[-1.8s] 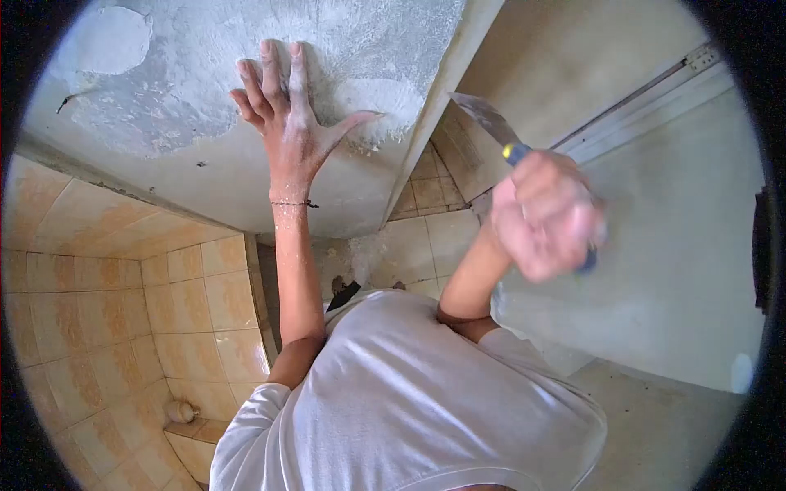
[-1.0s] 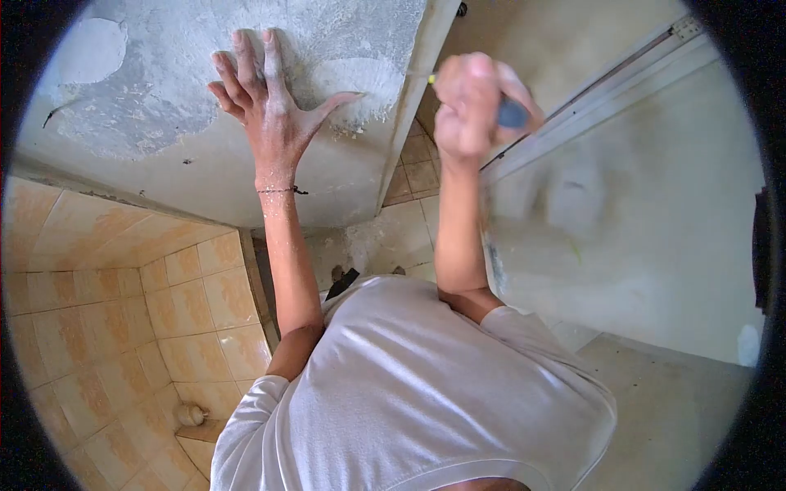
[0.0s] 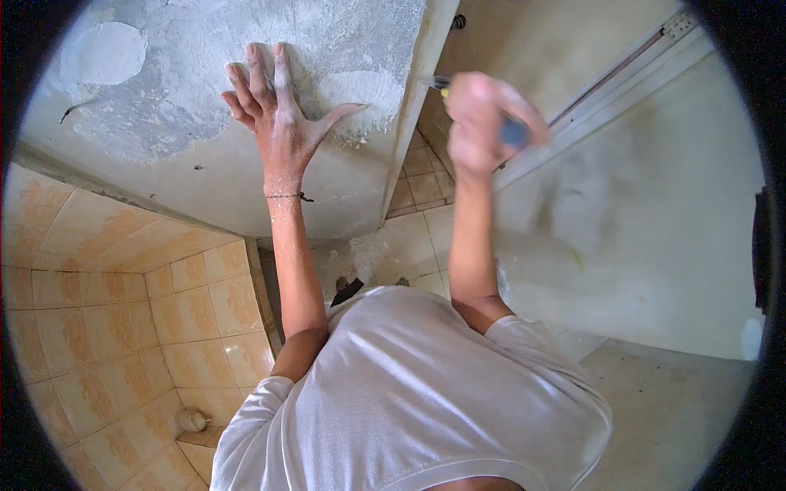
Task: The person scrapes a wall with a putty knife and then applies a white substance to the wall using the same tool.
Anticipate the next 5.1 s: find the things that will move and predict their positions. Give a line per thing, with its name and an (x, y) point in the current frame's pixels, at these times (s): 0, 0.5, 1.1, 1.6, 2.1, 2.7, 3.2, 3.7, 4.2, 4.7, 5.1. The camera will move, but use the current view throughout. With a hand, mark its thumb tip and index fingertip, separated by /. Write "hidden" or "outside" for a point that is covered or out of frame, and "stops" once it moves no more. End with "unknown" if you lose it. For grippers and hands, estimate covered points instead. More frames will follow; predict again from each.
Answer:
putty knife with gray and yellow handle: (447, 88) (401, 123) (381, 142) (366, 150) (354, 147) (355, 145) (402, 115) (393, 129) (402, 130) (408, 134) (409, 138)
left hand: (360, 110)/(283, 47) (275, 116)/(231, 85) (299, 124)/(266, 89) (293, 126)/(266, 90) (268, 145)/(232, 114) (305, 149)/(234, 113) unknown
right hand: (466, 88)/(470, 110) (384, 110)/(401, 136) (379, 137)/(395, 147) (373, 127)/(385, 158) (361, 130)/(371, 159) (385, 140)/(387, 158) (404, 96)/(405, 115) (398, 101)/(401, 124) (415, 111)/(422, 143) (388, 112)/(398, 124) (427, 117)/(434, 150)

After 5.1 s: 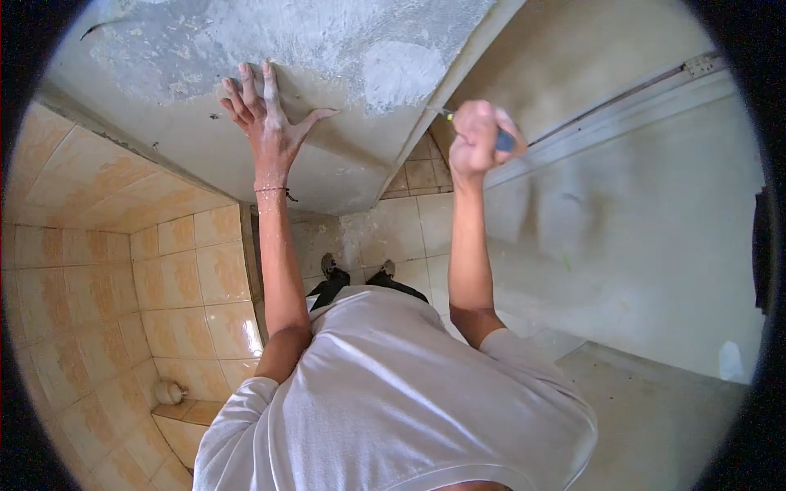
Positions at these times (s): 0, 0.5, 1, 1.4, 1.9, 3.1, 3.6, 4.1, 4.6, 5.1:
putty knife with gray and yellow handle: (452, 117) (414, 108) (392, 109) (373, 113) (377, 129) (297, 113) (225, 86) (194, 84) (194, 112) (180, 107)
right hand: (475, 101)/(472, 133) (465, 98)/(463, 140) (383, 87)/(395, 115) (385, 94)/(395, 125) (393, 98)/(394, 132) (367, 82)/(358, 136) (238, 61)/(266, 108) (226, 27)/(247, 91) (203, 82)/(226, 118) (195, 72)/(202, 106)

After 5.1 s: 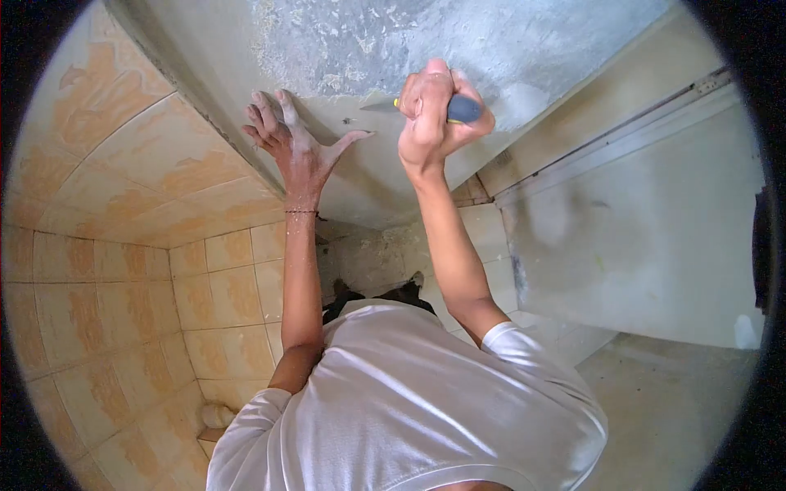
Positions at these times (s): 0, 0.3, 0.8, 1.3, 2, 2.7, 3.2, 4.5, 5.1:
putty knife with gray and yellow handle: (400, 104) (397, 99) (410, 121) (389, 119) (392, 141) (408, 126) (396, 137) (396, 149) (385, 125)
right hand: (441, 78)/(429, 112) (461, 87)/(439, 124) (437, 120)/(435, 149) (414, 138)/(424, 158) (401, 162)/(415, 177) (416, 157)/(438, 177) (410, 168)/(416, 204) (422, 168)/(435, 192) (411, 116)/(409, 129)

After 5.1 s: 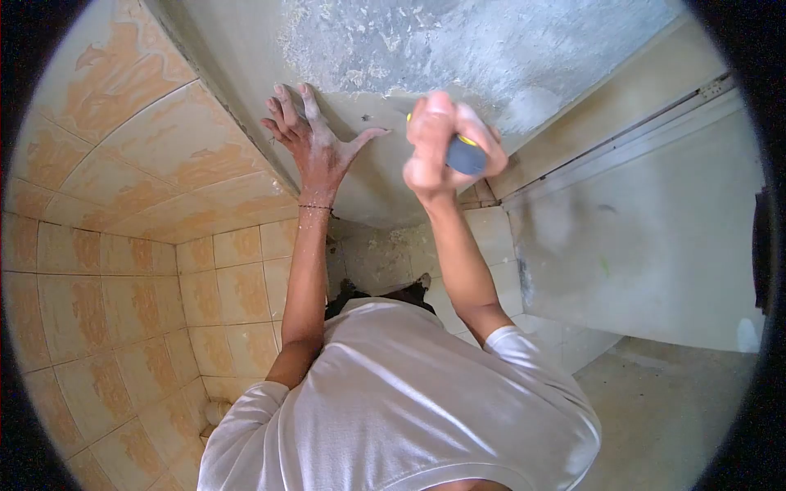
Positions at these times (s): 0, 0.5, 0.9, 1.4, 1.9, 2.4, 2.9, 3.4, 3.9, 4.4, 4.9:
putty knife with gray and yellow handle: (414, 120) (401, 132) (385, 99) (400, 65) (317, 103) (343, 116) (345, 115) (334, 104) (352, 107) (344, 99) (371, 100)
right hand: (439, 112)/(437, 125) (417, 106)/(418, 145) (425, 80)/(426, 105) (518, 46)/(489, 84) (352, 94)/(380, 132) (356, 120)/(406, 150) (356, 133)/(414, 161) (330, 129)/(380, 154) (379, 116)/(420, 147) (363, 59)/(384, 102) (380, 84)/(382, 89)

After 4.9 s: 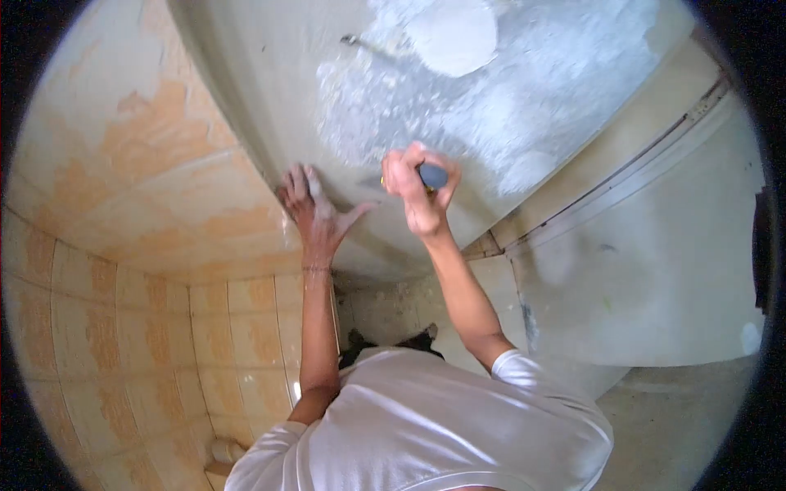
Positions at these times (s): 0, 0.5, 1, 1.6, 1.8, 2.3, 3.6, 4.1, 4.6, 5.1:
putty knife with gray and yellow handle: (388, 183) (495, 199) (584, 148) (563, 170) (519, 175) (423, 144) (421, 147) (420, 151) (418, 144) (560, 113)
left hand: (372, 205)/(305, 166) (371, 205)/(298, 170) (415, 185)/(355, 148) (472, 152)/(406, 108) (440, 153)/(348, 118) (418, 152)/(306, 120) stops
right hand: (396, 169)/(397, 172) (490, 156)/(505, 165) (588, 180)/(578, 156) (568, 184)/(559, 153) (521, 188)/(513, 143) (428, 154)/(418, 112) (427, 151)/(406, 117) (423, 150)/(402, 116) (421, 149)/(402, 118) (548, 123)/(560, 83)

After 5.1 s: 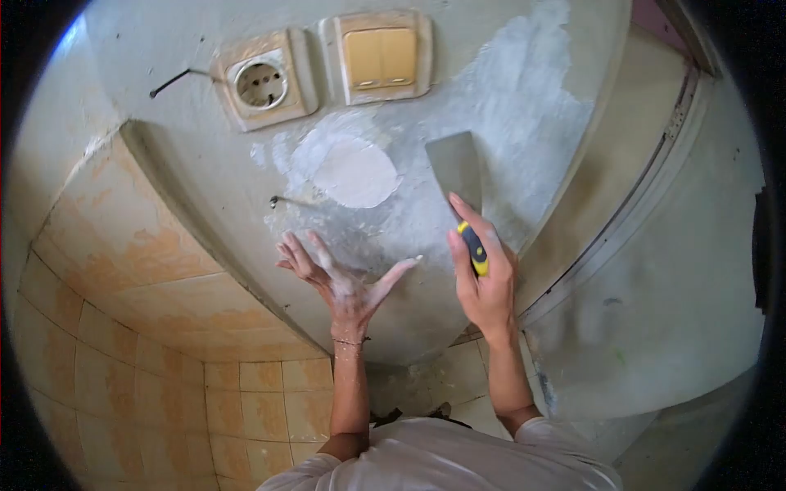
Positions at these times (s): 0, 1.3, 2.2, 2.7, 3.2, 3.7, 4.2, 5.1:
putty knife with gray and yellow handle: (464, 223) (464, 178) (457, 171) (464, 176) (464, 181) (464, 179) (466, 179) (454, 185)
left hand: (408, 259)/(305, 228) (432, 200)/(351, 159) (432, 206)/(350, 160) (427, 211)/(351, 163) (431, 216)/(351, 162) unknown
right hand: (454, 236)/(460, 193) (457, 184)/(461, 139) (450, 179)/(456, 134) (456, 176)/(462, 128) (458, 173)/(464, 127) (456, 181)/(465, 132) (457, 181)/(462, 136) (445, 186)/(451, 143)

